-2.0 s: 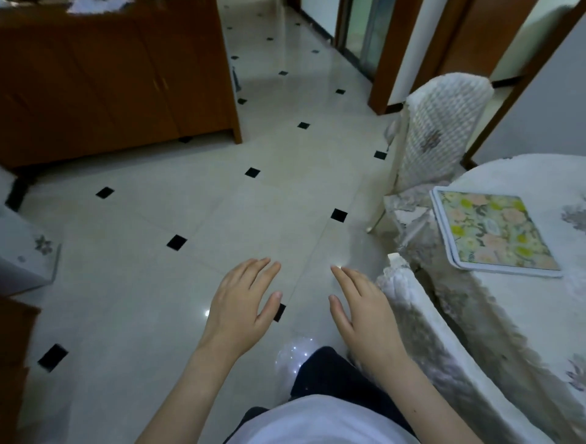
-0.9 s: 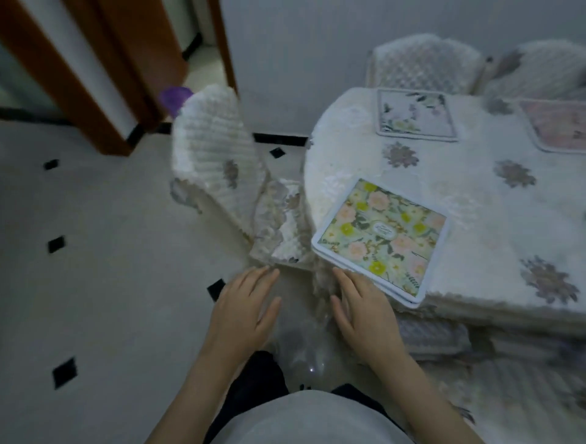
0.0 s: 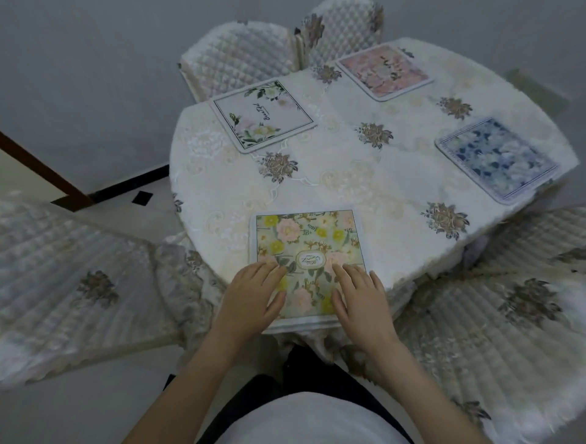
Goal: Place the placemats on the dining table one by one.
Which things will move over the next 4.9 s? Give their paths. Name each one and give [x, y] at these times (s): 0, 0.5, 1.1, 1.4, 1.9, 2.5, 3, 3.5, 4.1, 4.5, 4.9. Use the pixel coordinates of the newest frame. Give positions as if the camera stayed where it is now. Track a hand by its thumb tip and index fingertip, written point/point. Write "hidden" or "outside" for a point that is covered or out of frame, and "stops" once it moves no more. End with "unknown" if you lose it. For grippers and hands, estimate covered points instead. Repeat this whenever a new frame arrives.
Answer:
yellow-green floral placemat: [309, 263] [309, 263] [311, 261] [311, 261] [311, 259] [264, 227] [260, 229] [316, 226] [384, 223] stops
left hand: [284, 289]/[283, 271] [271, 268]/[263, 246] [262, 271]/[262, 250] [263, 275]/[263, 250] [263, 268]/[267, 247] [214, 209]/[221, 198] [214, 221]/[224, 206] [269, 225]/[275, 209] [361, 250]/[351, 236] [358, 250]/[353, 235] [359, 242]/[342, 229]
right hand: [336, 289]/[336, 269] [343, 265]/[351, 248] [357, 271]/[357, 256] [356, 270]/[356, 254] [361, 267]/[358, 252] [296, 252]/[303, 240] [292, 253]/[302, 236] [368, 243]/[368, 222] [438, 209]/[421, 194] [435, 212]/[419, 197] [416, 211]/[416, 198]

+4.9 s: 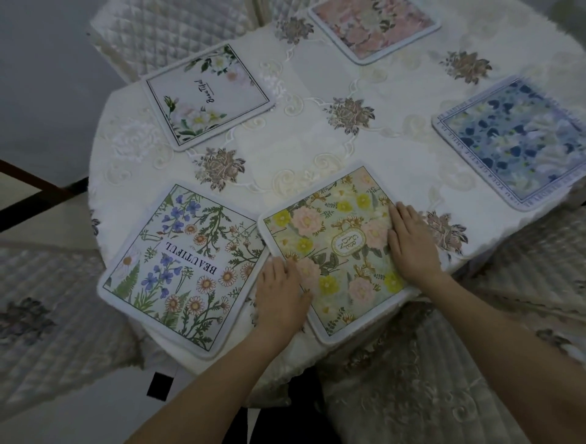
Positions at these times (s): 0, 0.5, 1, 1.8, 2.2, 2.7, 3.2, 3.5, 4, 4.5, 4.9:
yellow-green floral placemat: [348, 244] [346, 248] [346, 245] [350, 242] [361, 247] stops
white BEAUTIFUL placemat with blue wildflowers and daisies: [189, 262] [189, 262] [189, 262] [189, 262] [189, 262] [202, 260] [179, 251] [171, 239] [167, 235] [161, 235] [168, 239]
left hand: [307, 279]/[289, 257] [319, 225]/[305, 199] [301, 234]/[281, 210] [327, 296]/[308, 263] [257, 286]/[259, 262] [147, 250]/[139, 224] [112, 221]/[119, 199] [117, 194]/[128, 173] [135, 212]/[148, 189] [178, 195]/[205, 177] [194, 195]/[212, 181]
right hand: [391, 229]/[395, 208] [303, 210]/[301, 189] [345, 190]/[349, 168] [381, 238]/[383, 211] [306, 265]/[308, 242] [220, 292]/[238, 271] [194, 296]/[192, 299] [176, 287]/[177, 297] [163, 274]/[203, 257] [173, 209]/[203, 194] [187, 205]/[210, 190]

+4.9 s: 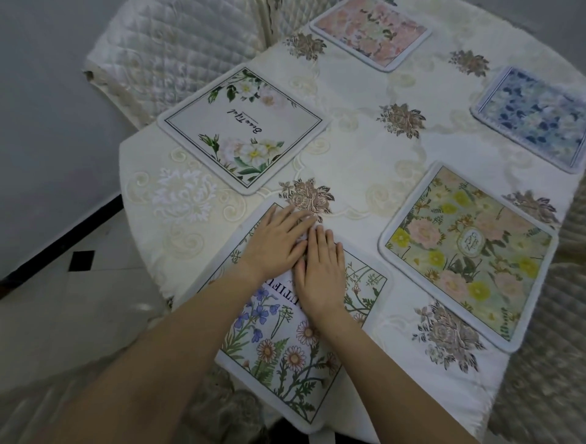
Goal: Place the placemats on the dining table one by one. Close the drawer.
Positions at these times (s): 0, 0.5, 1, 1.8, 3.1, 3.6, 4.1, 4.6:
white BEAUTIFUL placemat with blue wildflowers and daisies: [286, 300] [289, 301] [281, 306] [304, 369] hidden hidden hidden hidden
left hand: [306, 239]/[311, 218] [267, 240]/[270, 210] [258, 315]/[263, 279] [415, 428]/[403, 373] unknown
right hand: [302, 253]/[316, 228] [336, 277]/[359, 251] [275, 322]/[299, 289] outside/[492, 407] unknown

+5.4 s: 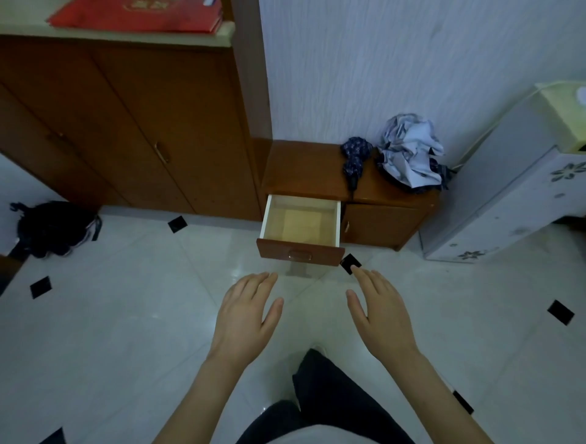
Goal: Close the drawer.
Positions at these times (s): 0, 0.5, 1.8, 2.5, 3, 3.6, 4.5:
brown wooden drawer with white interior: [301, 231] [301, 231] [306, 233] [303, 217] [304, 210] stops
left hand: [279, 296]/[275, 276] [286, 211]/[284, 201] [299, 200]/[295, 183] [301, 202]/[296, 184] [297, 212]/[296, 184] [298, 204]/[295, 184] [296, 200]/[294, 185]
right hand: [351, 290]/[353, 268] [330, 204]/[336, 193] [294, 243]/[297, 225] [295, 223]/[304, 200] [297, 212]/[307, 188] [304, 205]/[311, 188] [308, 201]/[313, 189]

